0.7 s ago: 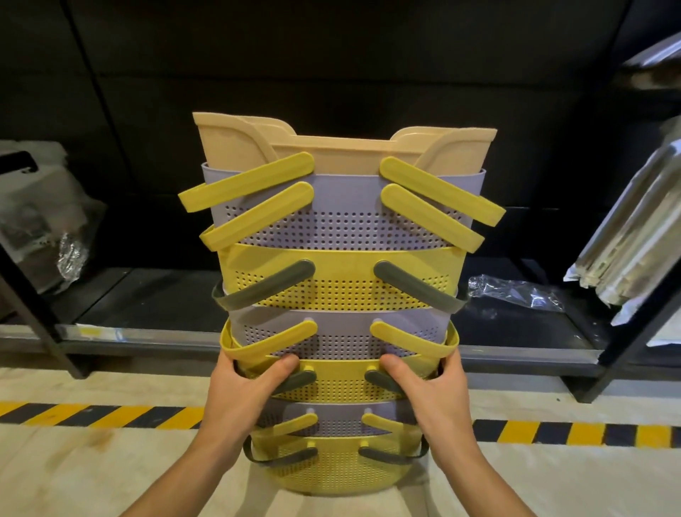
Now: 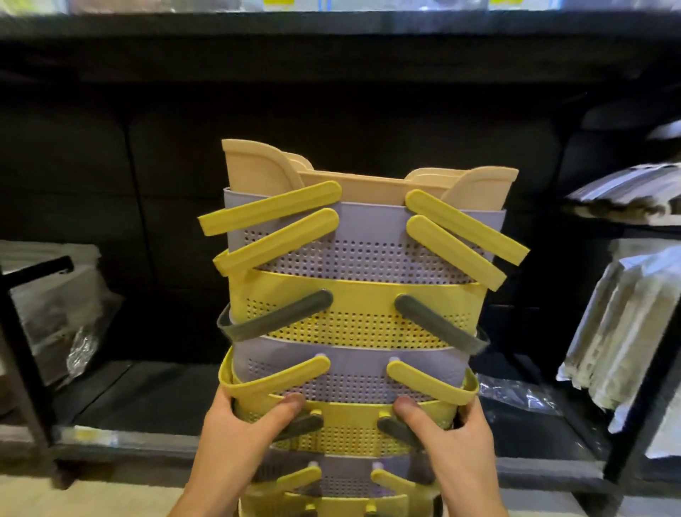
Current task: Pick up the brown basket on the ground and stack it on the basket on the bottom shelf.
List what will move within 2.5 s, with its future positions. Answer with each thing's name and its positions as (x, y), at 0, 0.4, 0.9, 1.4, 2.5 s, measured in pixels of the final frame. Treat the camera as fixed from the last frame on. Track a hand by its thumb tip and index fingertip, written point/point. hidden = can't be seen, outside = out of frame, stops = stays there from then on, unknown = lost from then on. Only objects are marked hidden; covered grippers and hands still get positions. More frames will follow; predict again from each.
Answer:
stack of yellow, purple and brown plastic baskets: (358, 332) (356, 248) (347, 261) (355, 272) (353, 222)
left hand: (305, 394)/(262, 364) (308, 303)/(279, 287) (311, 305)/(290, 292) (317, 312)/(297, 297) (277, 262)/(266, 255)
right hand: (391, 409)/(432, 374) (387, 306)/(420, 289) (374, 303)/(403, 289) (376, 312)/(403, 300) (437, 280)/(450, 268)

